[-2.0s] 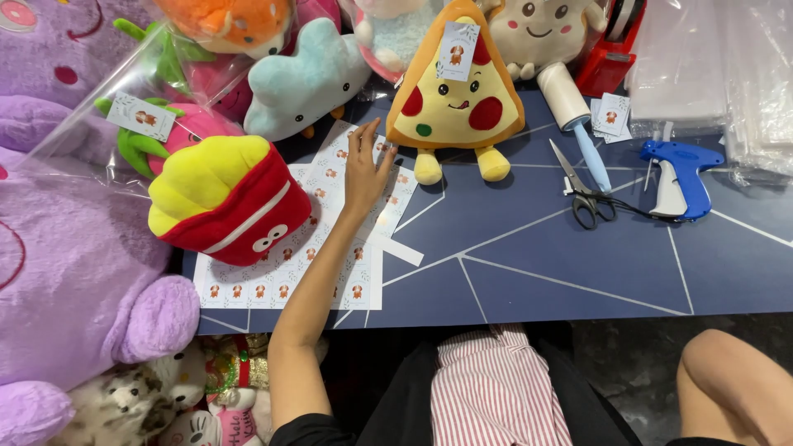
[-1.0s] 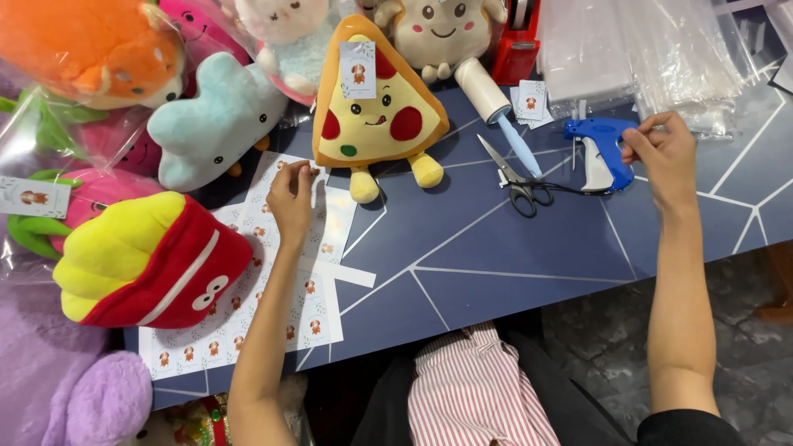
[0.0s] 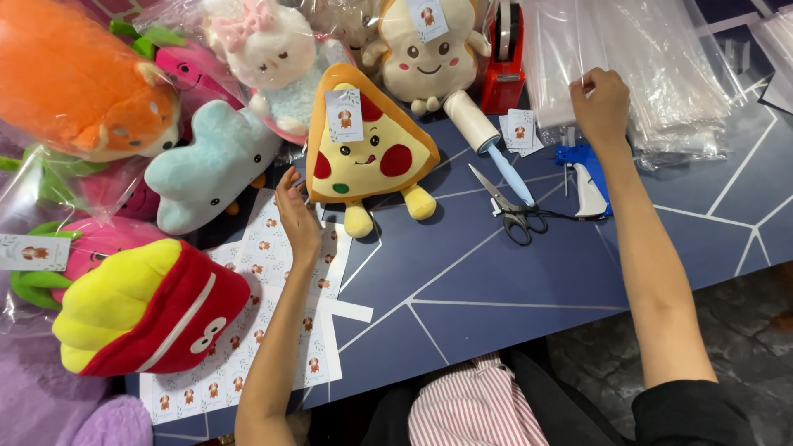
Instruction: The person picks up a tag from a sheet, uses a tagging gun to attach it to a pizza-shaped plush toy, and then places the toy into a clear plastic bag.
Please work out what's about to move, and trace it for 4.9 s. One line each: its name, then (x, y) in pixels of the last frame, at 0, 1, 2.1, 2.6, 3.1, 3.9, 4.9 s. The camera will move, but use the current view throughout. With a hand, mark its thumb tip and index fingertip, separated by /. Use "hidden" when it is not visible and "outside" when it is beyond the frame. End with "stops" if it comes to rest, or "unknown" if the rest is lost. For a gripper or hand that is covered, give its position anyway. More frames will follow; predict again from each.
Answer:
clear plastic bag: (566, 68) (568, 52) (382, 189) (361, 193) (361, 214) (372, 232) (389, 210)
left hand: (290, 190)/(293, 170) (293, 193)/(289, 172) (371, 195)/(365, 184) (337, 208)/(296, 150) (288, 208)/(288, 201) (295, 203)/(293, 172) (291, 163)/(292, 148)
right hand: (576, 83)/(578, 92) (621, 65)/(613, 59) (451, 197)/(453, 161) (431, 161)/(428, 161) (436, 151)/(431, 146) (456, 141)/(456, 143) (447, 128)/(451, 130)

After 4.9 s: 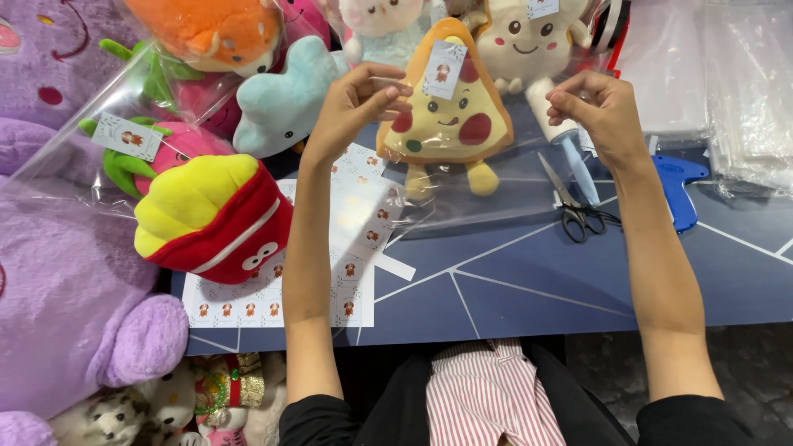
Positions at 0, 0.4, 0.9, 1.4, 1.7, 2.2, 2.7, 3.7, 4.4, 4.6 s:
pizza slice plush toy: (447, 108) (447, 108) (447, 108) (447, 108) (448, 107) (472, 73) outside (502, 41) (483, 60) (485, 62)
clear plastic bag: (477, 161) (466, 165) (468, 179) (456, 186) (455, 193) (449, 197) (458, 168) (456, 168) (458, 174) (456, 176)
left hand: (399, 93)/(399, 81) (388, 83)/(388, 83) (403, 120)/(401, 127) (397, 125)/(392, 140) (395, 134)/(396, 139) (379, 133)/(402, 124) (399, 116)/(417, 91) (389, 114)/(409, 97) (416, 114)/(405, 62) (408, 135)/(407, 74)
right hand: (548, 96)/(551, 100) (540, 105)/(532, 114) (524, 126)/(526, 127) (545, 70)/(522, 83) (480, 97)/(468, 50) (495, 79)/(504, 35) outside (542, 44)/outside (519, 66)/(537, 16) (521, 70)/(538, 34)

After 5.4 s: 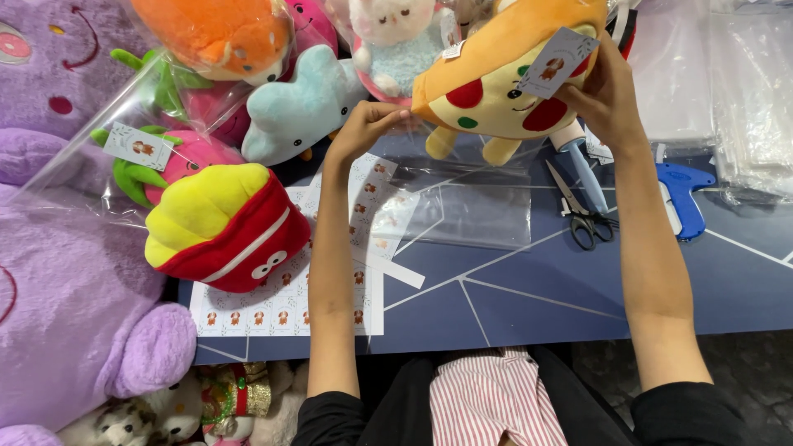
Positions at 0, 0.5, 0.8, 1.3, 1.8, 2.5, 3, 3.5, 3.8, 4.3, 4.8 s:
pizza slice plush toy: (514, 77) (505, 85) (502, 83) (489, 83) (461, 56) (447, 49) (446, 48) (449, 49) (451, 55) (484, 80) (548, 53)
clear plastic bag: (456, 188) (445, 197) (443, 197) (446, 207) (442, 192) (449, 184) (463, 182) (468, 183) (455, 178) (449, 194) (457, 191)
left hand: (409, 113)/(421, 118) (415, 108)/(427, 103) (418, 103)/(426, 73) (441, 124)/(440, 80) (414, 99)/(409, 70) (404, 98)/(409, 85) (404, 96)/(407, 74) (408, 97)/(411, 81) (410, 103)/(409, 83) (427, 126)/(427, 84) (420, 131)/(422, 112)
right hand: (553, 81)/(565, 36) (540, 92)/(548, 46) (541, 88)/(548, 39) (521, 86)/(535, 15) (524, 123)/(521, 110) (525, 100)/(526, 102) (531, 78)/(529, 86) (531, 75)/(527, 88) (529, 87)/(523, 99) (514, 99)/(516, 63) (577, 81)/(592, 46)

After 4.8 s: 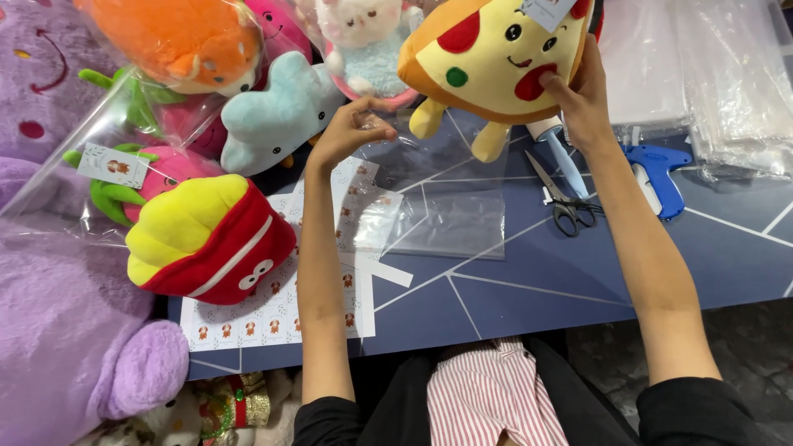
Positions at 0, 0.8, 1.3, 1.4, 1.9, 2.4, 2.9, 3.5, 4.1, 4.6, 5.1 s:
pizza slice plush toy: (508, 47) (526, 20) (482, 39) (468, 69) (455, 99) stops
clear plastic bag: (436, 190) (424, 182) (415, 190) (415, 186) (430, 167) (460, 131) (470, 92) (463, 93) (456, 90) (447, 89) (447, 73)
left hand: (394, 133)/(395, 113) (386, 159)/(386, 159) (362, 155)/(366, 150) (352, 146)/(353, 142) (370, 101)/(366, 89) (391, 109)/(392, 104) (357, 76)/(371, 75) (371, 83)/(359, 44) (371, 101)/(309, 29) (370, 104)/(365, 71) (373, 107)/(369, 87)
right hand: (541, 73)/(553, 38) (568, 17)/outside (526, 39)/(534, 4) (506, 78)/(504, 50) (544, 88)/(498, 107) (572, 65)/(540, 63) (571, 84)/(557, 83) (579, 43)/(547, 53) (550, 56)/(581, 14) (520, 92)/(511, 78) (516, 89)/(517, 68)

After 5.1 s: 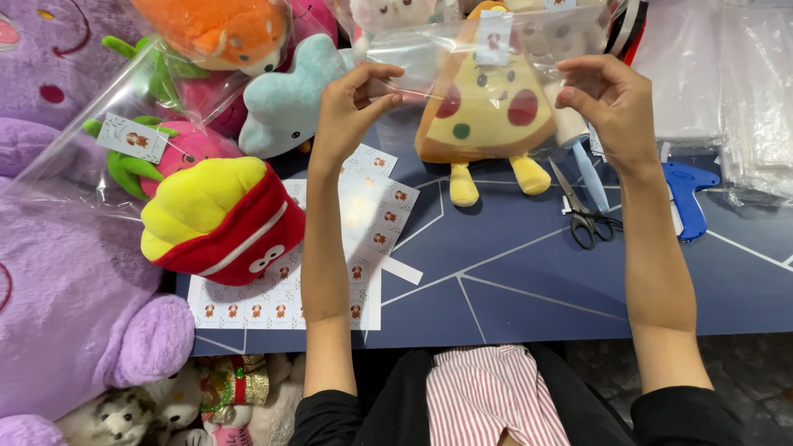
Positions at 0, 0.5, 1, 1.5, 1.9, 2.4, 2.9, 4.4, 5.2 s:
clear plastic bag: (486, 68) (488, 62) (482, 70) (478, 63) (481, 78) (485, 91) (484, 97) (692, 61) (689, 64)
left hand: (404, 98)/(402, 76) (386, 80)/(395, 60) (392, 76)/(397, 66) (372, 67)/(382, 68) (393, 71)/(380, 41) (387, 65)/(396, 40) (408, 85)/(394, 31) (487, 82)/(501, 59) (515, 90)/(518, 68)
right hand: (555, 92)/(559, 69) (546, 100)/(553, 61) (552, 102)/(550, 75) (553, 91)/(554, 64) (583, 70)/(576, 63) (550, 92)/(548, 84) (579, 96)/(567, 67) (706, 88)/(752, 52) (776, 133)/outside

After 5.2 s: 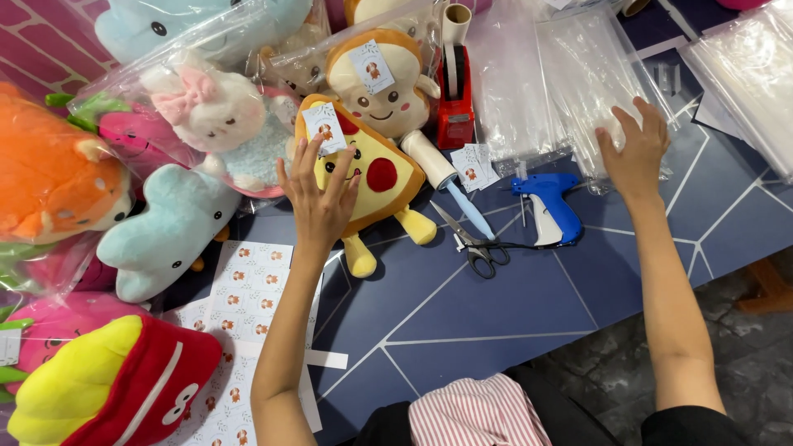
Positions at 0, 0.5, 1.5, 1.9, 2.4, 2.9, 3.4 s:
larger clear plastic bag: (601, 97) (604, 92) (603, 92) (607, 94) (546, 114) (413, 150) (371, 199)
left hand: (357, 170)/(351, 151) (354, 167)/(354, 150) (351, 167)/(349, 150) (342, 168)/(339, 152) (323, 176)/(312, 150) (292, 218)/(281, 221) (306, 244)/(307, 185)
right hand: (602, 129)/(612, 111) (614, 126)/(611, 115) (610, 137)/(648, 118) (673, 124)/(695, 97) (633, 132)/(663, 112) (502, 117)/(522, 83) (404, 113)/(399, 103)

